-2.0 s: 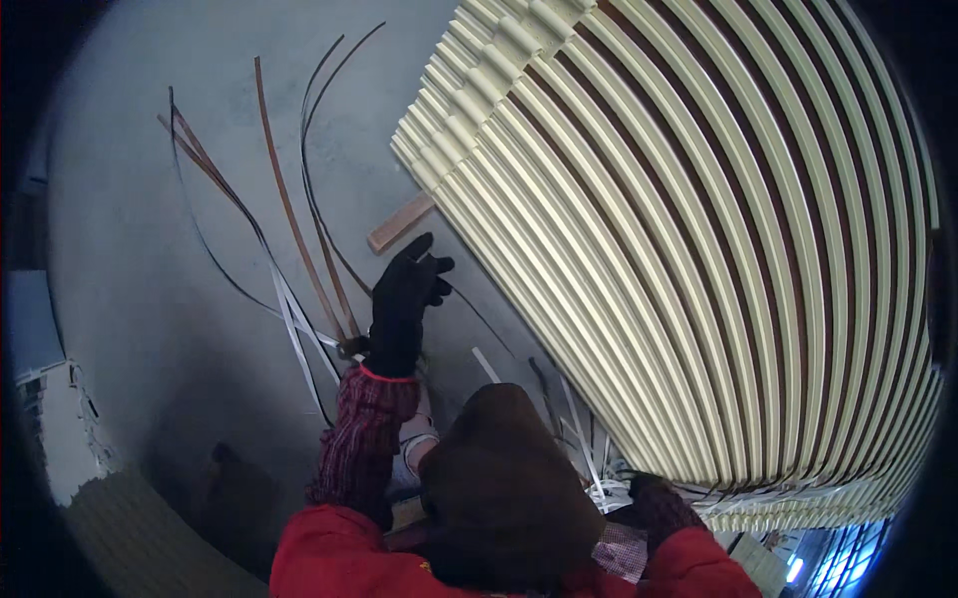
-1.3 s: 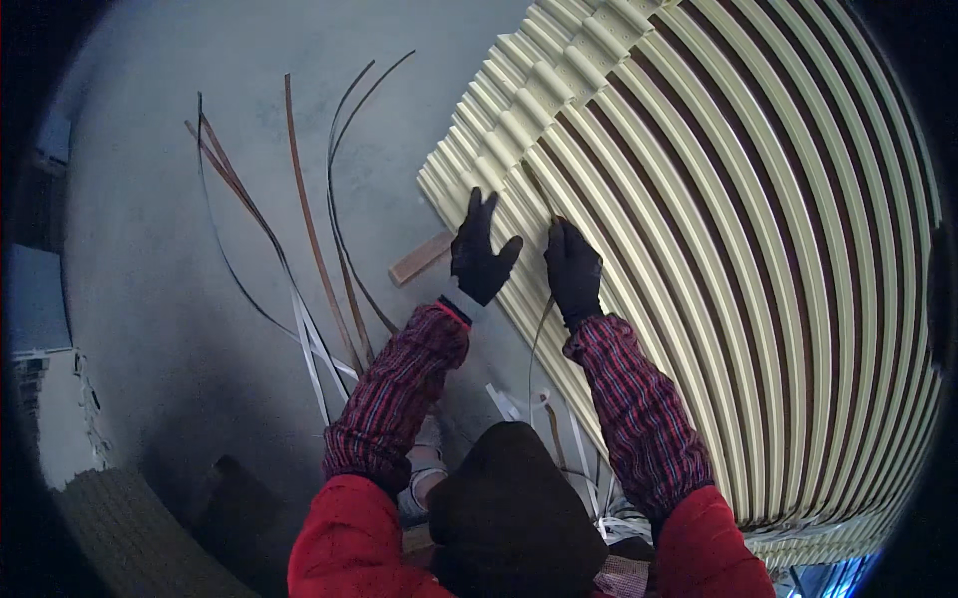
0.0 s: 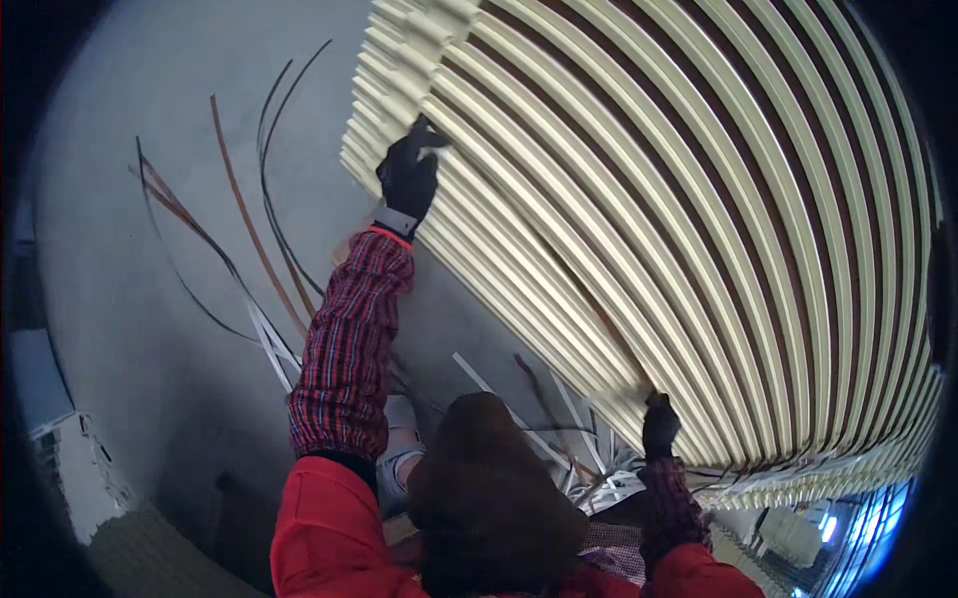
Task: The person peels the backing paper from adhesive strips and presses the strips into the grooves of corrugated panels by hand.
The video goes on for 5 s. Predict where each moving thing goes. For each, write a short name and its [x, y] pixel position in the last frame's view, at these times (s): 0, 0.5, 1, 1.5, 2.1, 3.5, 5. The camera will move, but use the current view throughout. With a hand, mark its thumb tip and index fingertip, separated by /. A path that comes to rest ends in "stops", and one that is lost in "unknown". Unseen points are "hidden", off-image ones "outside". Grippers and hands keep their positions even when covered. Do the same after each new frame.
brown adhesive strip: [557, 265] [582, 295] [564, 303] hidden hidden hidden hidden
left hand: [431, 159]/[433, 129] [545, 240]/[505, 202] [627, 438]/[645, 416] [644, 404]/[612, 396] [617, 530]/[635, 517] [622, 360]/[648, 375] [408, 399]/[405, 397]
right hand: [646, 397]/[645, 395] [672, 403]/[664, 405] [660, 434]/[661, 440] outside [648, 472]/[657, 441] [704, 464]/[700, 470] [463, 398]/[458, 392]

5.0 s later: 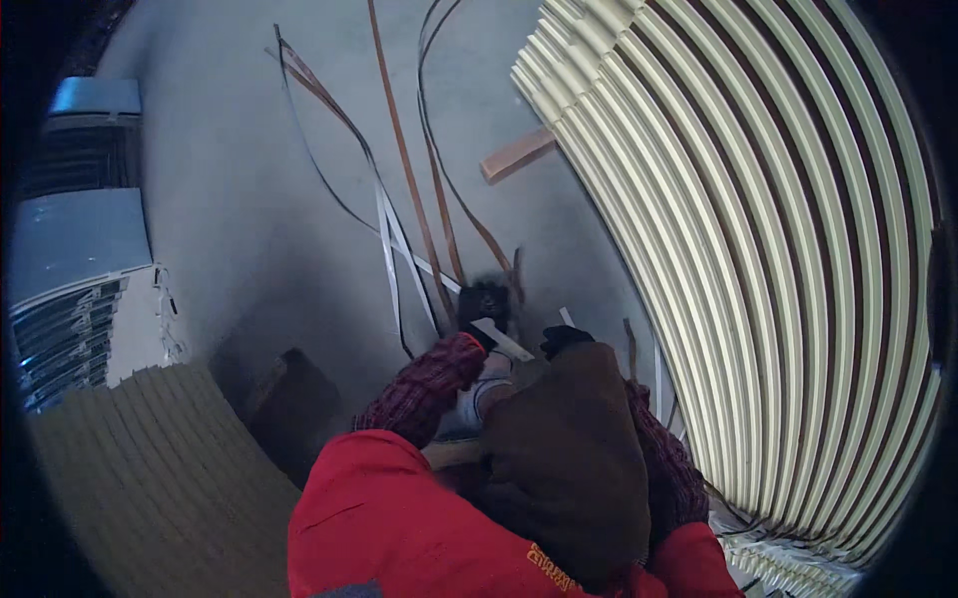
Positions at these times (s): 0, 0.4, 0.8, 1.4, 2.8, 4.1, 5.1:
brown adhesive strip: [448, 182] [525, 218] [527, 192] [637, 294] [640, 376] [618, 278] [608, 284]
white backing paper strip: [352, 214] [393, 225] [441, 219] [527, 314] stops
left hand: [514, 327]/[511, 324] [570, 336]/[576, 328] [571, 222]/[591, 219] [655, 279]/[671, 280] [660, 341]/[675, 301] [611, 149]/[613, 113] [614, 119]/[616, 93]
right hand: [574, 343]/[570, 336] [597, 310]/[579, 310] [674, 450]/[672, 440] [634, 360]/[632, 341] [667, 339]/[671, 330] [636, 138]/[638, 135] [632, 200]/[642, 178]

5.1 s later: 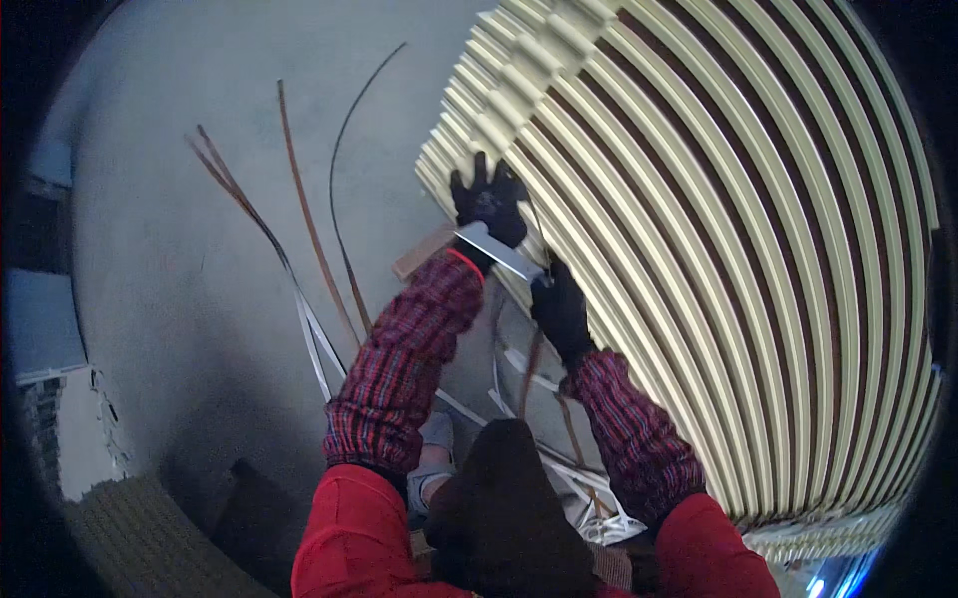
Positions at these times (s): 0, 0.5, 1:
brown adhesive strip: [531, 359] [587, 325] [615, 352]
left hand: [519, 209]/[520, 182] [512, 196]/[510, 165] [597, 293]/[567, 254]
right hand: [543, 285]/[551, 261] [677, 443]/[668, 449] [680, 443]/[668, 456]

